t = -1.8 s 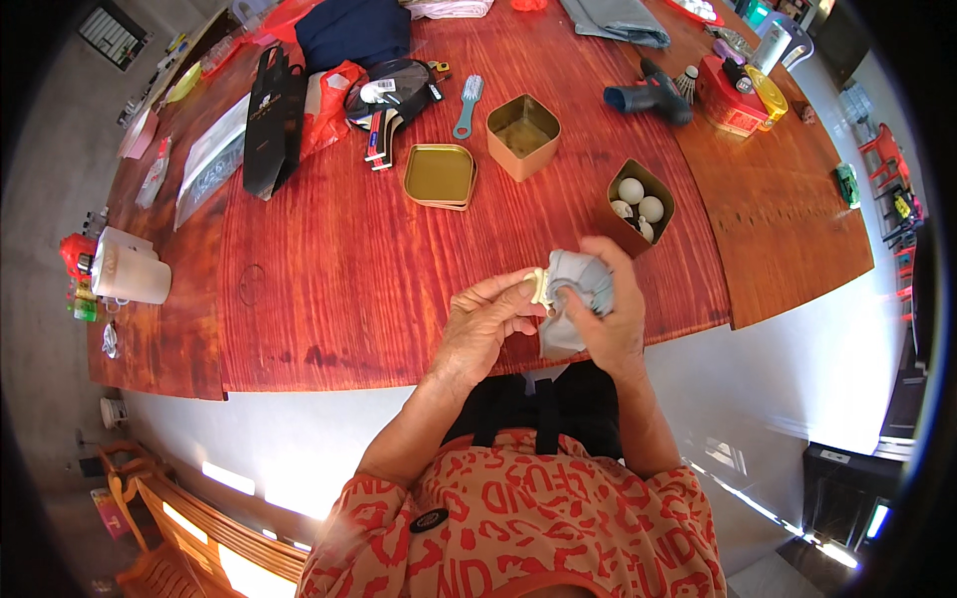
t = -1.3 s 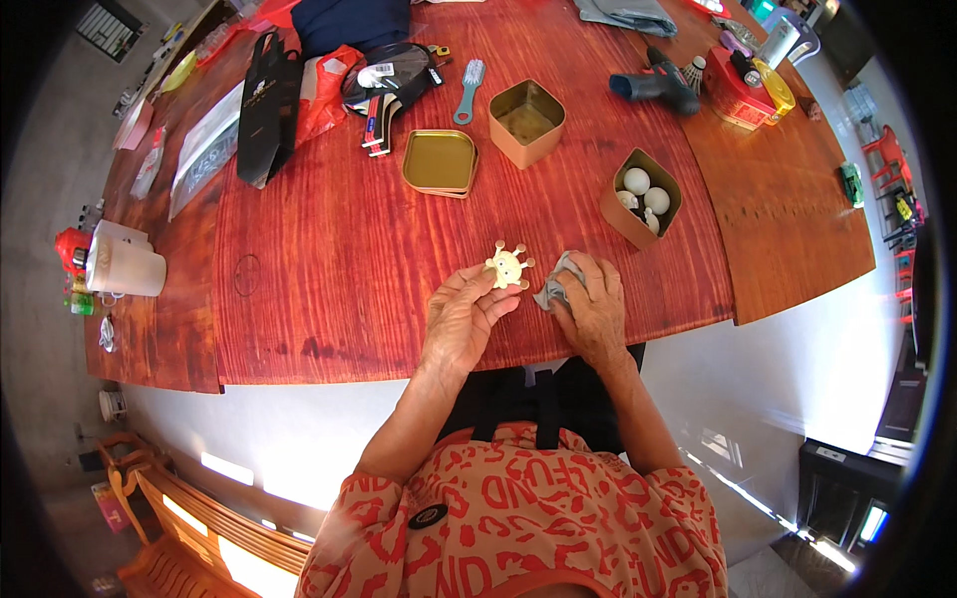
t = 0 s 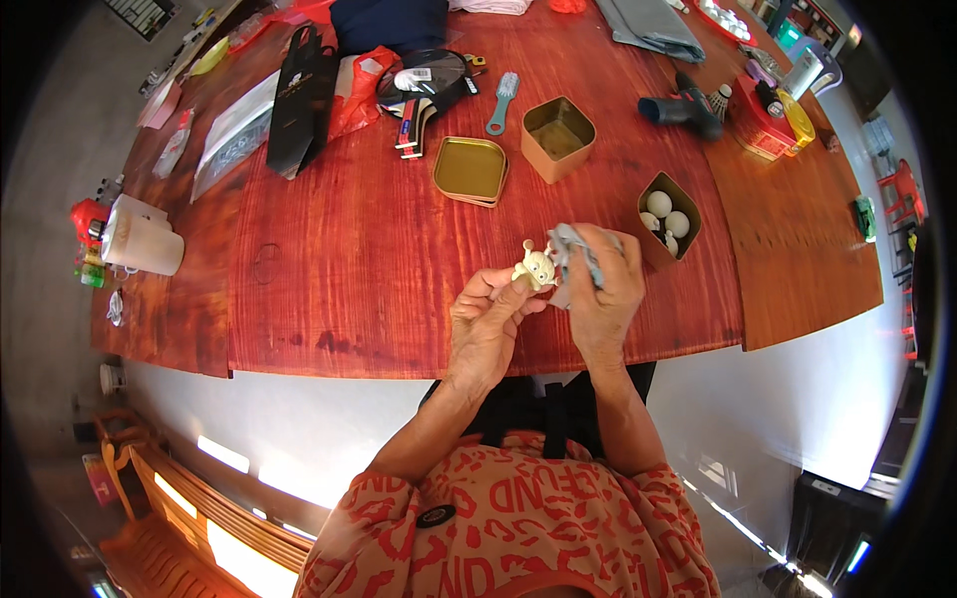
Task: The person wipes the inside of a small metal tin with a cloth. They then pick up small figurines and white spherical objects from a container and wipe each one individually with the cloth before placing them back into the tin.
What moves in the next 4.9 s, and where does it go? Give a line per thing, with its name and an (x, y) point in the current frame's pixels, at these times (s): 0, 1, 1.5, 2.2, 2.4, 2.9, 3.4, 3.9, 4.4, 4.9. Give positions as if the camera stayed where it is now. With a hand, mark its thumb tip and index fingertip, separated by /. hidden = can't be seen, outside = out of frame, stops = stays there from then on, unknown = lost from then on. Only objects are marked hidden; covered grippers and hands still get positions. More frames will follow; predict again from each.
grey cleaning cloth: (574, 257) (556, 260) (540, 271) (548, 278) (543, 300) (558, 290) (524, 320) (521, 281) (545, 299) (530, 282)
cream figurine: (537, 268) (509, 267) (508, 263) (522, 268) (522, 272) (519, 274) (496, 283) (495, 276) (499, 273) (500, 289)
left hand: (515, 280)/(521, 273) (479, 267)/(494, 261) (489, 275)/(502, 262) (497, 278)/(513, 266) (489, 274)/(504, 262) (490, 267)/(506, 253) (470, 265)/(507, 255) (477, 271)/(509, 259) (468, 257)/(507, 247) (484, 269)/(522, 255)
right hand: (569, 256)/(572, 234) (550, 274)/(544, 253) (530, 285)/(519, 260) (535, 292)/(526, 272) (542, 313)/(530, 297) (542, 295)/(544, 263) (524, 331)/(512, 313) (524, 301)/(507, 266) (545, 312)/(532, 279) (527, 302)/(511, 273)

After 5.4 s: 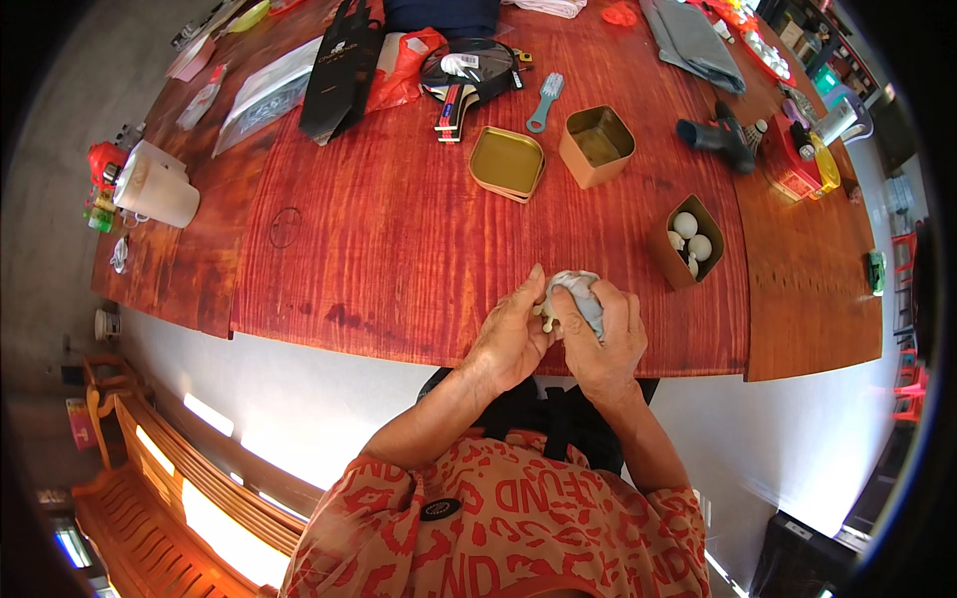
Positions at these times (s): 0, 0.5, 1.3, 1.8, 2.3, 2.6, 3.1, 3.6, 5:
grey cleaning cloth: (577, 299) (564, 300) (588, 291) (577, 292) (564, 311) (557, 306) (576, 294) (602, 279) (608, 303)
cream figurine: (546, 311) (550, 275) (544, 294) (537, 277) (545, 278) (549, 274) (541, 284) (552, 284) (547, 279)
left hand: (533, 275)/(570, 279) (528, 267)/(564, 263) (534, 274)/(554, 265) (523, 260)/(545, 257) (532, 269)/(545, 261) (528, 273)/(540, 264) (527, 281)/(543, 274) (535, 280)/(546, 271) (530, 269)/(543, 260)
right hand: (568, 311)/(563, 288) (552, 313)/(545, 290) (580, 304)/(578, 281) (570, 301)/(564, 281) (560, 327)/(553, 309) (553, 319)/(547, 298) (575, 304)/(568, 279) (600, 291)/(597, 266) (603, 300)/(613, 273)

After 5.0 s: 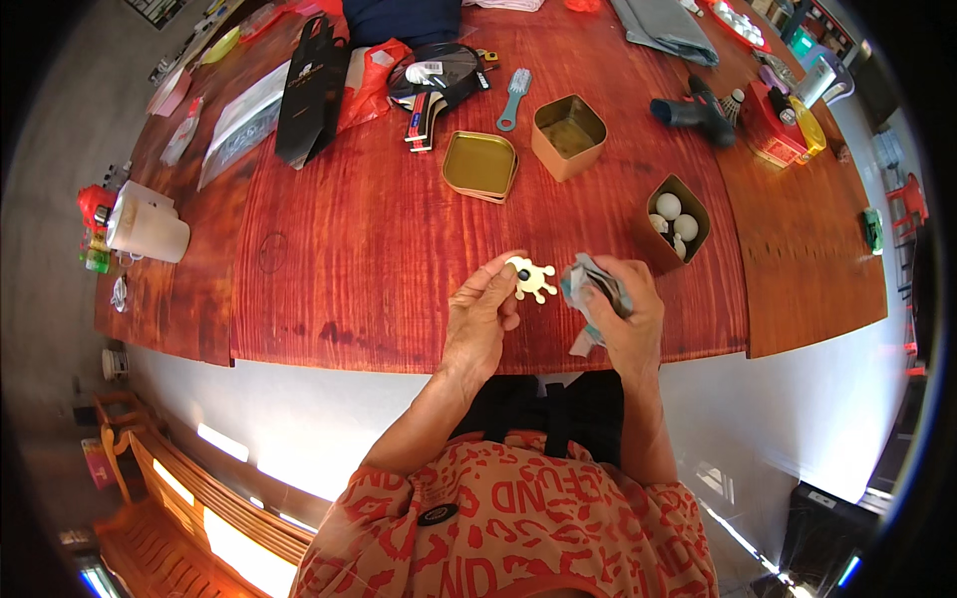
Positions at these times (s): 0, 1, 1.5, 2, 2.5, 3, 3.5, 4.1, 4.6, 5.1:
grey cleaning cloth: (592, 296) (557, 277) (559, 279) (566, 313) (588, 282) (588, 281) (589, 284) (600, 291) (590, 279) (607, 232)
cream figurine: (529, 278) (528, 291) (530, 284) (514, 265) (529, 225) (566, 131) (579, 147) stops
black figurine with brown hat: (668, 236) (668, 236) (668, 236) (668, 236) (668, 236) (668, 236) (668, 236) (669, 240) (632, 203) (574, 223)
left hand: (510, 270)/(524, 259) (515, 283)/(528, 267) (513, 276)/(529, 263) (488, 258)/(504, 250) (519, 222)/(526, 211) (555, 124)/(550, 116) (567, 140)/(567, 117) (666, 251)/(669, 235) (619, 183)/(622, 193) (563, 224)/(573, 216)
right hand: (587, 294)/(594, 264) (545, 293)/(539, 269) (549, 297)/(542, 265) (568, 329)/(557, 312) (587, 298)/(580, 276) (587, 297)/(585, 276) (588, 301)/(584, 277) (584, 301)/(581, 272) (590, 296)/(588, 274) (596, 251)/(601, 222)

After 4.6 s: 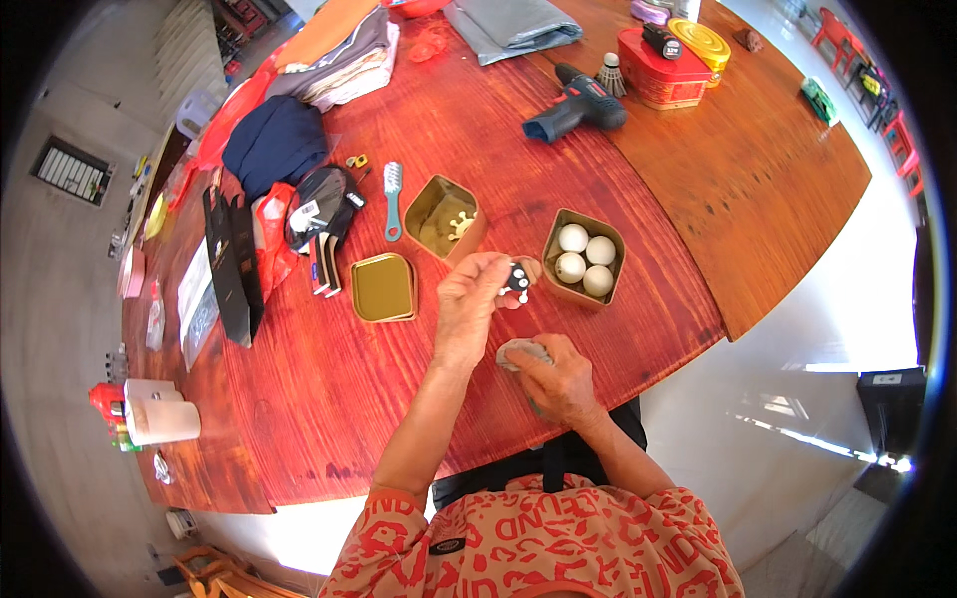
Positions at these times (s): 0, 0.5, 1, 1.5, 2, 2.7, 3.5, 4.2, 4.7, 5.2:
grey cleaning cloth: (520, 354) (496, 330) (502, 345) (475, 377) (465, 282) (475, 388) (486, 390) (487, 381) (513, 395) (497, 415)
black figurine with brown hat: (517, 278) (463, 334) (479, 360) (467, 345) (423, 308) (423, 340) (463, 373) (459, 389) (453, 381) (463, 392)
square gold-lined metal tin: (444, 220) (444, 220) (444, 220) (444, 220) (448, 218) (464, 322) (445, 339) stops
left hand: (501, 259)/(511, 264) (460, 331)/(466, 319) (466, 356)/(470, 344) (453, 345)/(460, 337) (409, 315)/(415, 302) (408, 348)/(414, 333) (445, 378)/(453, 365) (469, 395)/(466, 372) (453, 390)/(446, 370) (444, 386)/(445, 381)
right hand: (529, 368)/(515, 352) (497, 347)/(482, 327) (502, 348)/(488, 332) (484, 386)/(468, 375) (472, 281)/(456, 246) (488, 390)/(474, 369) (501, 400)/(481, 384) (494, 397)/(472, 377) (519, 404)/(498, 396) (505, 425)/(490, 409)

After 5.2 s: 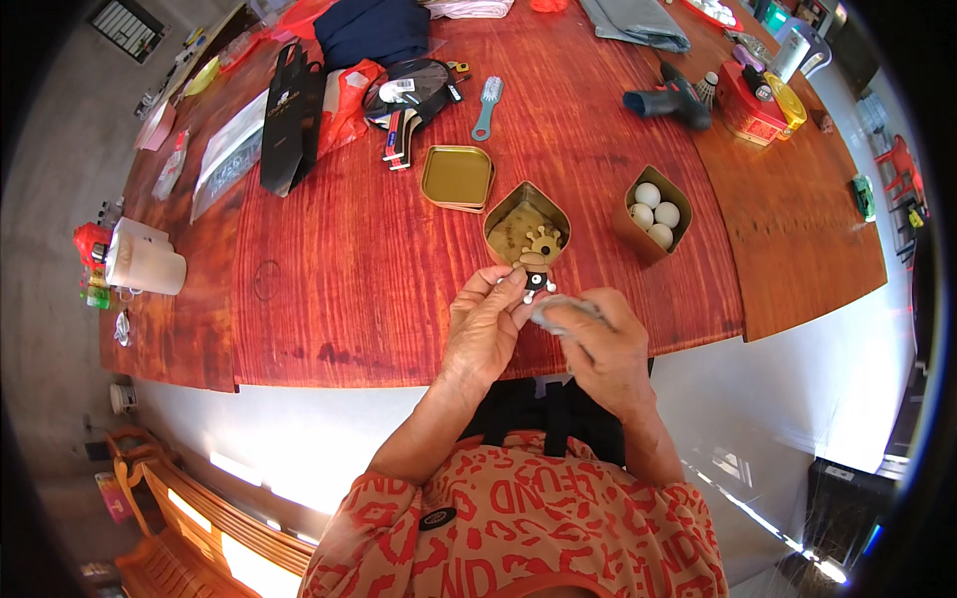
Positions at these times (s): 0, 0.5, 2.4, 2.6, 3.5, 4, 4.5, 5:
grey cleaning cloth: (562, 312) (579, 320) (564, 330) (556, 319) (547, 295) (557, 292) (542, 298) (558, 302)
left hand: (510, 274)/(513, 269) (543, 297)/(549, 277) (500, 280)/(513, 270) (511, 288)/(530, 280) (526, 309)/(537, 296) (517, 302)/(533, 291) (511, 299)/(530, 283) (512, 303)/(527, 286)
right hand: (564, 328)/(559, 302) (569, 299)/(569, 275) (558, 326)/(557, 302) (550, 322)/(548, 299) (544, 302)/(541, 280) (560, 298)/(555, 275) (543, 319)/(528, 286) (553, 321)/(542, 298)

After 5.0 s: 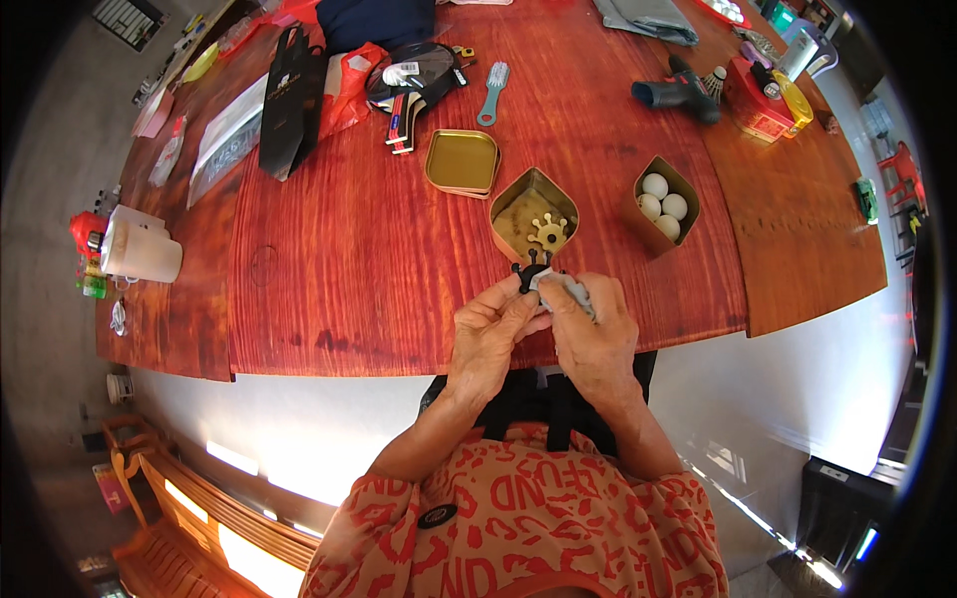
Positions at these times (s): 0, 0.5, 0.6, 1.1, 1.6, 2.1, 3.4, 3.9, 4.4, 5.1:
grey cleaning cloth: (565, 292) (555, 311) (548, 305) (538, 279) (541, 283) (544, 282) (577, 297) (581, 290) (632, 322) (611, 313)
black figurine with brown hat: (532, 277) (494, 233) (522, 217) (541, 199) (537, 207) (519, 194) stops
white ball: (649, 206) (649, 206) (649, 206) (649, 206) (649, 206) (649, 206) (641, 216) (645, 206) (600, 282) (588, 299)
left hand: (518, 292)/(533, 274) (497, 250)/(486, 240) (513, 233)/(509, 221) (527, 211)/(531, 198) (529, 215)/(537, 197) (509, 216)/(494, 179) (638, 229)/(627, 205) (641, 224)/(638, 187) (596, 306)/(593, 252) (597, 332)/(594, 273)
right hand: (560, 311)/(550, 287) (553, 311)/(547, 294) (543, 308)/(539, 291) (539, 287)/(538, 268) (544, 293)/(541, 269) (542, 289)/(539, 269) (575, 306)/(576, 287) (582, 297)/(581, 279) (629, 325)/(647, 296) (603, 328)/(596, 309)

